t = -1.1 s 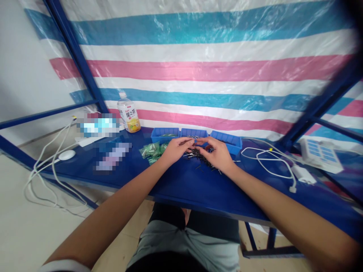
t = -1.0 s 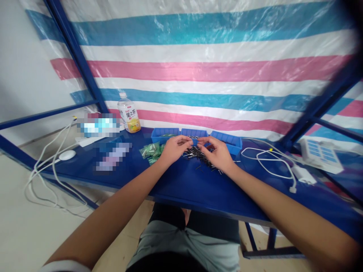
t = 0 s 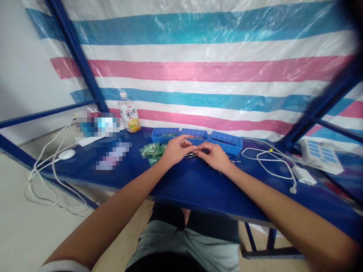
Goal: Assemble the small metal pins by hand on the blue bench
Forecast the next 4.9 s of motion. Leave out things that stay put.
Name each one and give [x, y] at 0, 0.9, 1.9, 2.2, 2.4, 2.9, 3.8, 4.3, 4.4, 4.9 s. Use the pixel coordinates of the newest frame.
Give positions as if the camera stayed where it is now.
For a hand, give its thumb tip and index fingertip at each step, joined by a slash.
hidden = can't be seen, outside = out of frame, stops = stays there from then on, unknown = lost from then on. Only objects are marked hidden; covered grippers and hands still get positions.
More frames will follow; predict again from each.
left hand: [196, 148]/[194, 139] [197, 146]/[198, 145] [196, 145]/[197, 144] [198, 149]/[198, 146] [197, 147]/[197, 145] [194, 146]/[194, 139] [193, 145]/[193, 138] [194, 146]/[195, 140] stops
right hand: [195, 152]/[195, 152] [197, 147]/[195, 152] [196, 148]/[195, 152] [196, 149]/[196, 152] [196, 148]/[196, 152] [199, 144]/[197, 148] [200, 157]/[195, 155] [200, 148]/[200, 146] [200, 147]/[200, 145] [198, 147]/[198, 144]

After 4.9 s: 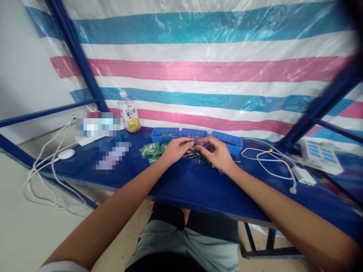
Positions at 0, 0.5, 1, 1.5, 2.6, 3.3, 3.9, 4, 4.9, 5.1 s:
small metal pin: [196, 144] [195, 147] [194, 147] [198, 147] [200, 148] [196, 147] [204, 140] [209, 136] hidden hidden
left hand: [194, 144]/[196, 141] [197, 151]/[195, 137] [195, 147]/[193, 135] [198, 147]/[197, 140] [199, 150]/[199, 148] [197, 147]/[196, 145] [195, 145]/[195, 143] stops
right hand: [198, 146]/[198, 144] [196, 149]/[193, 145] [196, 149]/[195, 150] [197, 148]/[195, 154] [197, 150]/[196, 155] [197, 150]/[196, 156] [207, 136]/[206, 142] [212, 133]/[209, 139] [202, 153]/[200, 153] [203, 151]/[200, 152]

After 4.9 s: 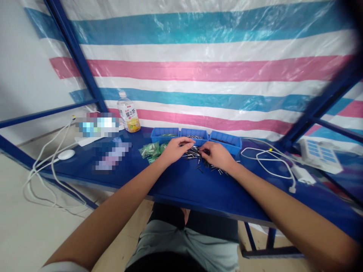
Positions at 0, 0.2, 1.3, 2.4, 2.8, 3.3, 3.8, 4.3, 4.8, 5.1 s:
left hand: [194, 145]/[195, 144] [194, 145]/[195, 144] [194, 146]/[195, 142] [198, 151]/[197, 140] [196, 147]/[196, 143] [197, 146]/[198, 146] [198, 148]/[198, 145] [198, 147]/[200, 144] [199, 151]/[200, 148] [200, 150]/[203, 146]
right hand: [202, 153]/[200, 153] [202, 151]/[200, 152] [195, 153]/[194, 152] [198, 147]/[199, 136] [198, 145]/[199, 139] [195, 151]/[196, 153] [197, 150]/[197, 156] [197, 149]/[196, 155] stops

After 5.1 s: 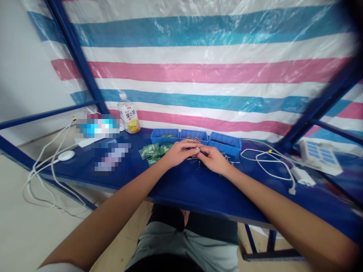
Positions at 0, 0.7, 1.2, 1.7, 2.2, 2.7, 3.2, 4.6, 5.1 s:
small metal pin: hidden hidden hidden hidden hidden [194, 153] [198, 147] [195, 146] [197, 149]
left hand: [199, 151]/[202, 147] [198, 150]/[200, 147] [196, 145]/[197, 141] [193, 144]/[194, 141] [193, 144]/[194, 141] [192, 145]/[194, 141] [194, 150]/[197, 144] [195, 148]/[194, 145] [197, 149]/[197, 147]
right hand: [196, 153]/[193, 157] [197, 151]/[195, 156] [197, 147]/[195, 152] [195, 148]/[197, 153] [195, 160]/[190, 161] [198, 156]/[193, 156] [202, 148]/[198, 147] [197, 147]/[197, 149] [196, 151]/[198, 152]

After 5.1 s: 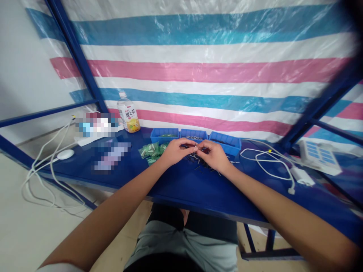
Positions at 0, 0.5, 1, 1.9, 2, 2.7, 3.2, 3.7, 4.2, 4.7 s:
small metal pin: [197, 148] [196, 148] [196, 148] [196, 148] [196, 147] [200, 138] hidden hidden hidden hidden
small metal pin: hidden hidden hidden hidden hidden hidden hidden [191, 154] [195, 146] [194, 147]
left hand: [197, 149]/[197, 146] [197, 148]/[196, 144] [196, 148]/[196, 146] [197, 149]/[197, 146] [196, 147]/[195, 145] [192, 144]/[192, 143] [190, 141]/[190, 140] [190, 142]/[191, 139] [193, 145]/[194, 141] [194, 146]/[194, 145]
right hand: [196, 150]/[197, 152] [196, 150]/[195, 153] [195, 150]/[194, 151] [195, 151]/[194, 153] [195, 151]/[193, 152] [202, 137]/[203, 145] [188, 165]/[183, 163] [195, 157]/[189, 157] [197, 149]/[196, 146] [195, 149]/[195, 148]

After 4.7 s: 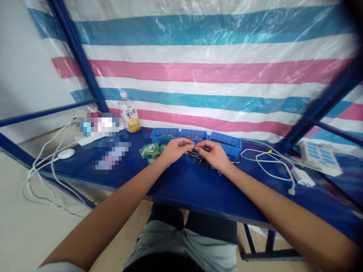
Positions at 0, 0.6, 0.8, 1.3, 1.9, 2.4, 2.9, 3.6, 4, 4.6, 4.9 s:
small metal pin: [195, 147] [195, 147] [194, 147] [194, 146] [194, 147] [194, 148] [197, 148] [203, 140] hidden hidden hidden
left hand: [195, 146]/[194, 145] [193, 144]/[196, 142] [194, 146]/[197, 144] [193, 144]/[192, 137] [194, 147]/[191, 137] [195, 148]/[194, 136] [196, 149]/[196, 146] stops
right hand: [195, 149]/[195, 148] [198, 148]/[195, 146] [196, 149]/[194, 146] [198, 147]/[195, 148] [196, 148]/[194, 147] [195, 151]/[193, 151] [196, 150]/[194, 150] [204, 139]/[203, 140] [202, 144]/[201, 144] [197, 159]/[193, 159] [197, 159]/[194, 160]

